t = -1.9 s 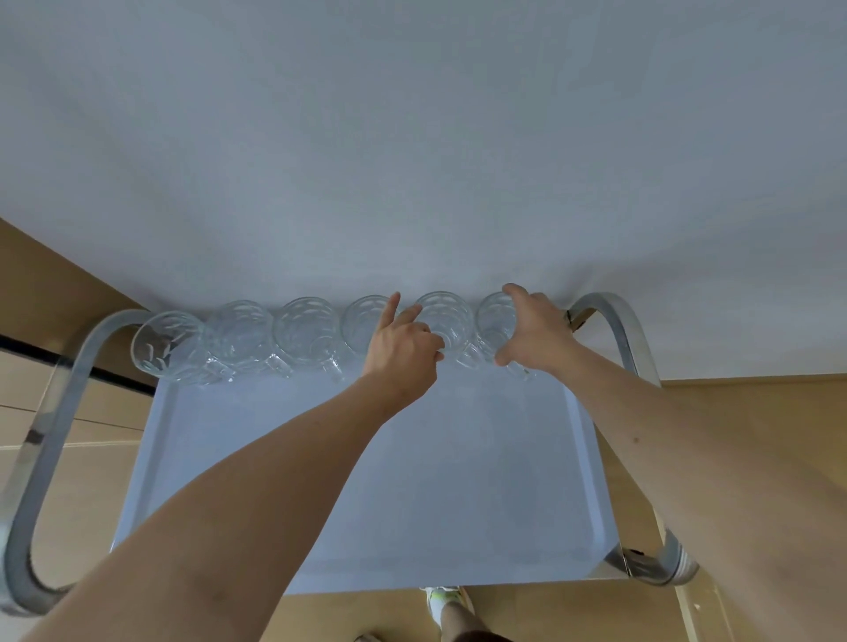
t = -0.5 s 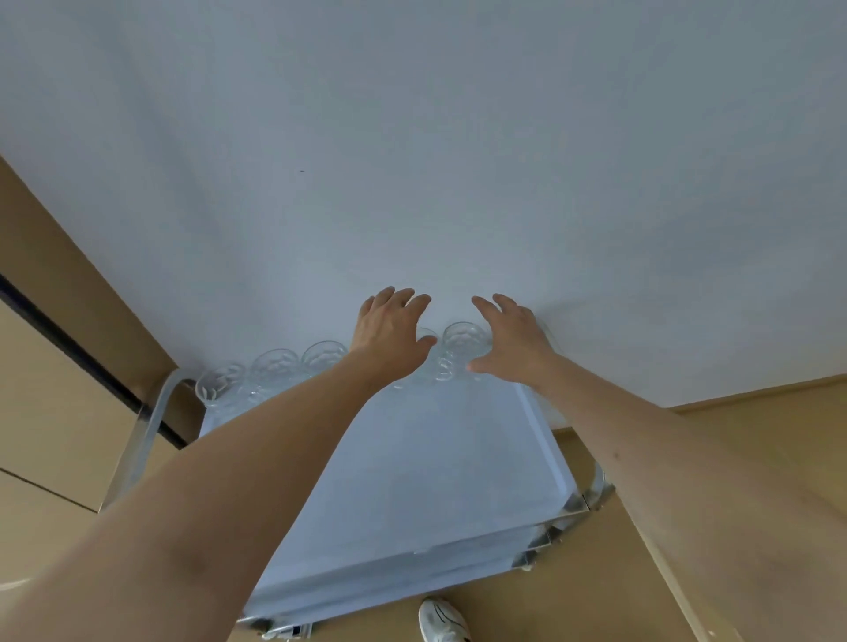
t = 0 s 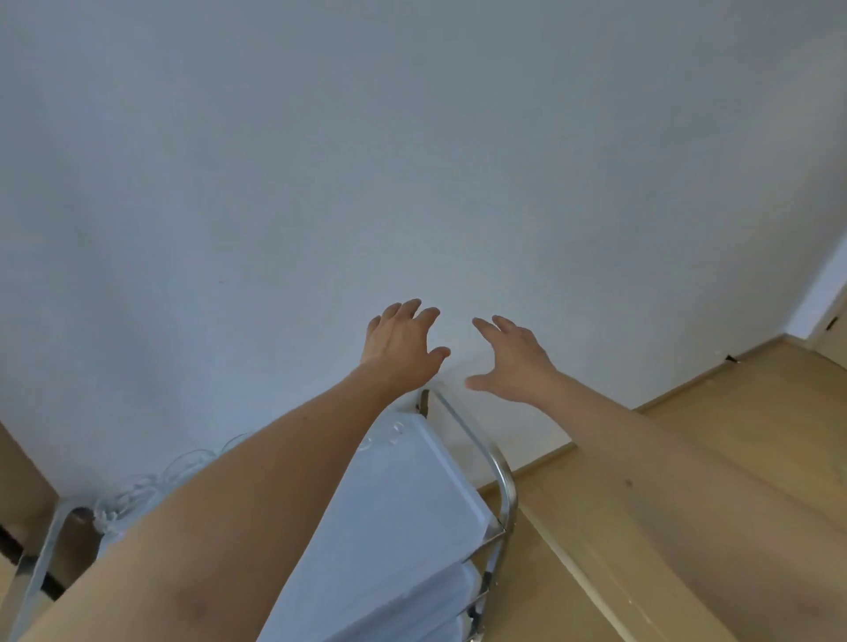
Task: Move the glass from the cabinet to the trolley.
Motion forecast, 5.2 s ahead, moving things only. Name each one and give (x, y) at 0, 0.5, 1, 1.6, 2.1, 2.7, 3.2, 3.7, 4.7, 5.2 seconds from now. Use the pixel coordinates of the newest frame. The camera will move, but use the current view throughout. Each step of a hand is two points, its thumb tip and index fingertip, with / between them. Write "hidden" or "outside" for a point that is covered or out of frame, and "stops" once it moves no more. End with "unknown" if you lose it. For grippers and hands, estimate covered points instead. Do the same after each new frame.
left hand: (445, 345)/(432, 306) (666, 308)/(650, 266) outside outside outside outside outside outside outside outside
right hand: (463, 382)/(478, 316) (674, 349)/(703, 283) outside outside outside outside outside outside outside outside

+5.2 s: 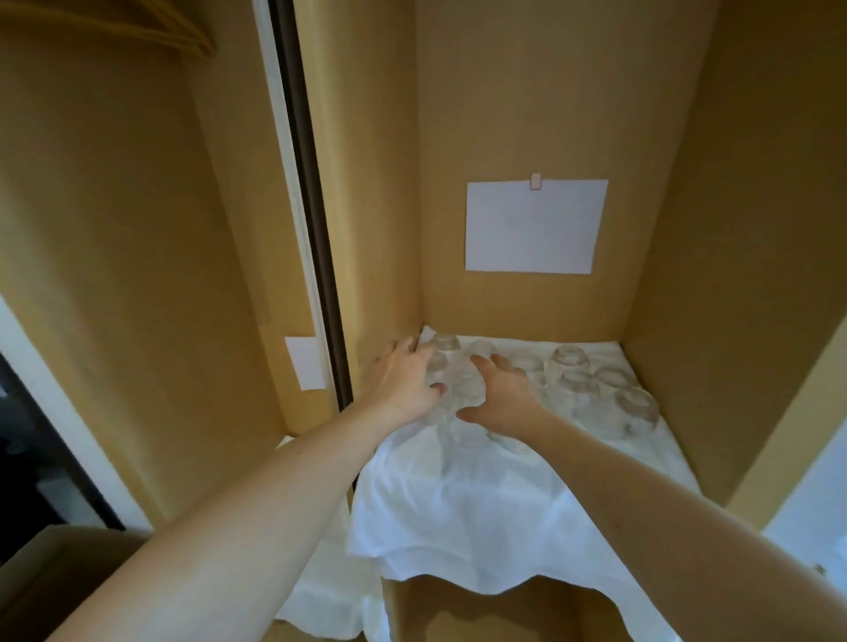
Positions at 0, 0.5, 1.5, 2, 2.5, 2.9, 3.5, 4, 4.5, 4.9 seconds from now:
tall clear glass: (445, 349) (445, 349) (450, 346) (449, 270) (453, 198) (488, 208) (504, 253) (510, 275) (660, 331) outside
tall clear glass: (479, 356) (479, 356) (479, 354) (504, 286) (566, 217) (579, 228) (572, 265) (596, 293) (812, 390) outside
left hand: (445, 383)/(437, 345) (467, 348)/(458, 322) (455, 365)/(458, 334) (463, 284)/(453, 253) (489, 212)/(445, 181) (511, 231)/(468, 212) (523, 228)/(524, 260) (532, 251)/(532, 272) (697, 300)/(696, 320) outside
right hand: (454, 411)/(473, 355) (474, 366)/(485, 324) (467, 370)/(468, 343) (490, 279)/(520, 265) (545, 218)/(584, 224) (551, 242)/(595, 228) (560, 253)/(558, 267) (577, 279)/(572, 292) (786, 360)/(769, 366) outside

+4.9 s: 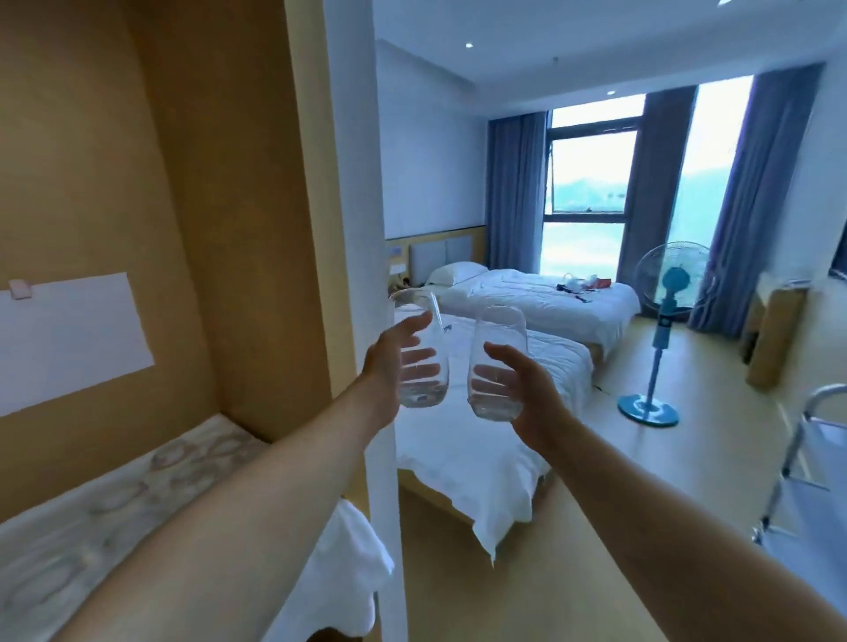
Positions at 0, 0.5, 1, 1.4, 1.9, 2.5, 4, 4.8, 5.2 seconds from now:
tall clear glass: (418, 348) (608, 337) (662, 348) (657, 321) (662, 318) (708, 306) (752, 369) (754, 424) (755, 452)
tall clear glass: (498, 363) (685, 355) (727, 368) (714, 334) (707, 329) (751, 315) (773, 382) (763, 447) (763, 468)
left hand: (433, 316)/(428, 337) (630, 310)/(614, 330) (681, 325)/(668, 343) (672, 303)/(664, 322) (673, 302)/(669, 321) (721, 291)/(714, 308) (764, 356)/(755, 380) (769, 421)/(757, 434) (767, 449)/(761, 462)
right hand: (483, 351)/(477, 360) (675, 340)/(659, 347) (717, 352)/(714, 363) (709, 317)/(713, 335) (704, 313)/(709, 330) (746, 300)/(750, 318) (775, 371)/(772, 389) (768, 434)/(761, 454) (767, 460)/(765, 473)

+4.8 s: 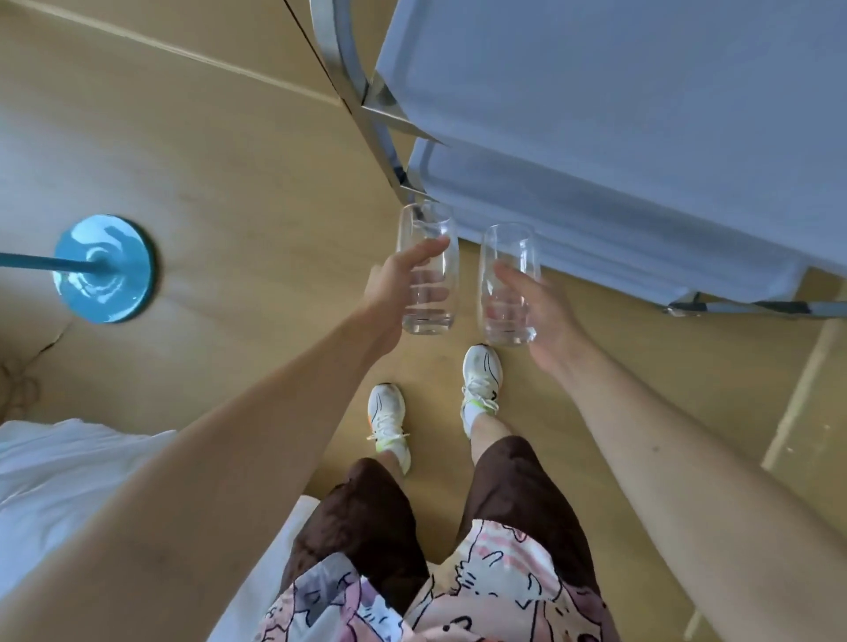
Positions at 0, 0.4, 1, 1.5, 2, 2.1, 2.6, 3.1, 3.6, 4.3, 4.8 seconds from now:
tall clear glass: (427, 269) (429, 257) (428, 208) (464, 196) (537, 180) (547, 168) (581, 156) (582, 148) (581, 148) (588, 154) (655, 156)
tall clear glass: (510, 285) (487, 268) (493, 223) (517, 199) (623, 166) (639, 151) (682, 111) (689, 70) (689, 56) (652, 111) (652, 111)
left hand: (449, 244)/(438, 262) (446, 242)/(444, 249) (443, 179)/(450, 179) (486, 152)/(496, 141) (575, 124)/(570, 106) (589, 114)/(580, 89) (630, 117)/(621, 66) (622, 113)/(615, 69) (620, 113)/(614, 71) (617, 136)/(617, 78) (630, 142)/(644, 93)
right hand: (488, 265)/(492, 277) (477, 255)/(480, 259) (497, 211)/(503, 200) (520, 178)/(527, 177) (623, 136)/(637, 131) (639, 122)/(656, 113) (687, 83)/(696, 79) (670, 61)/(734, 34) (667, 49)/(741, 13) (588, 109)/(637, 62) (695, 89)/(764, 70)

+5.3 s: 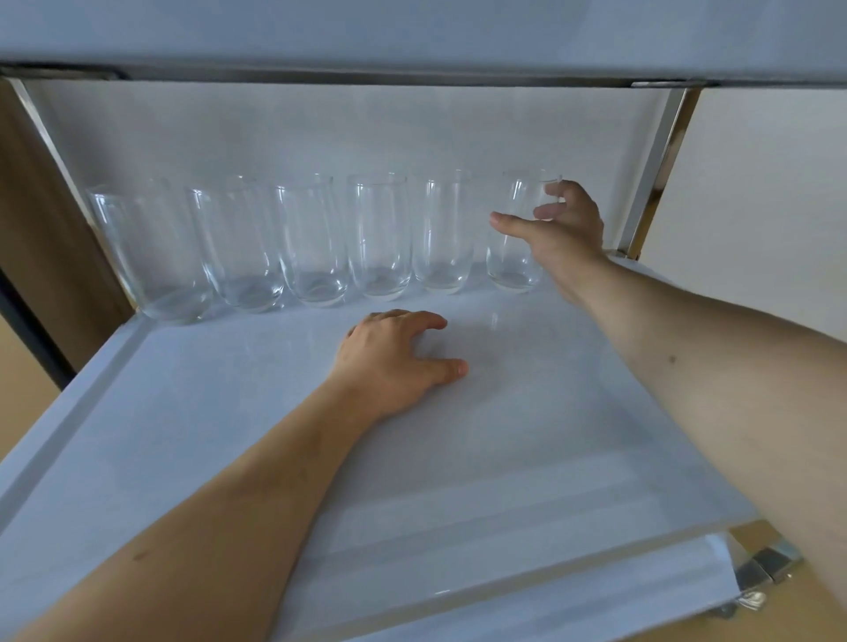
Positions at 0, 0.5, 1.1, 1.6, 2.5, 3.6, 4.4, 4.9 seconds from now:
left hand: (461, 359)/(444, 315) (462, 360)/(443, 330) (460, 359)/(442, 334) (470, 349)/(445, 324) outside/(520, 387) unknown
right hand: (490, 211)/(540, 187) (478, 210)/(526, 186) (483, 221)/(554, 201) (496, 312)/(538, 271) (839, 581)/(774, 407) unknown

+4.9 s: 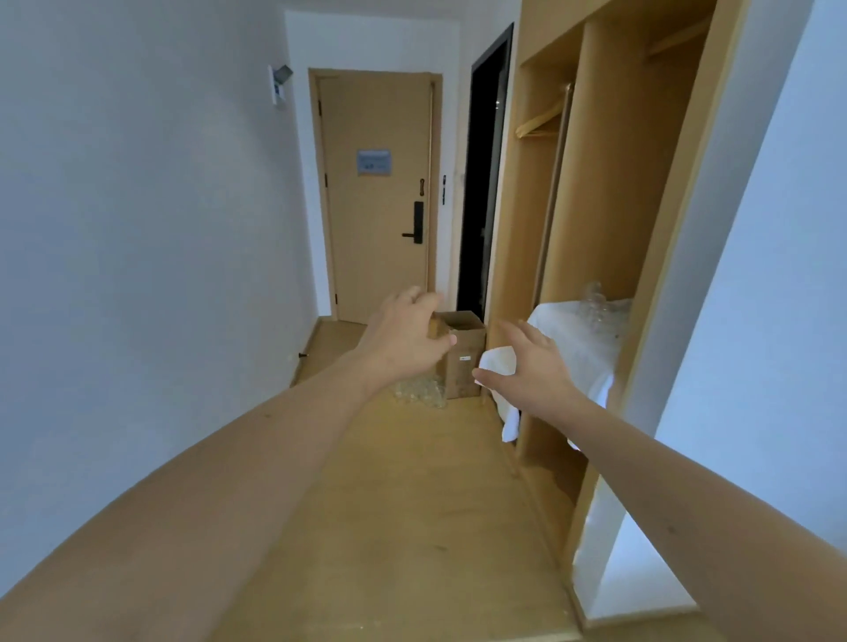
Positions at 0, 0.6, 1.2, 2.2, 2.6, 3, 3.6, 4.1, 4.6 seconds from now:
left hand: (452, 334)/(440, 292) (510, 317)/(506, 289) (529, 295)/(526, 276) (545, 283)/(552, 272) (585, 285)/(592, 276) (616, 286)/(623, 277) (637, 304)/(655, 297) (630, 321)/(658, 318) (634, 303)/(661, 296)
right hand: (475, 366)/(501, 318) (524, 337)/(550, 311) (541, 315)/(563, 297) (550, 300)/(576, 288) (591, 294)/(619, 287) (619, 291)/(649, 288) (638, 310)/(668, 306) (643, 323)/(666, 317) (649, 310)/(679, 304)

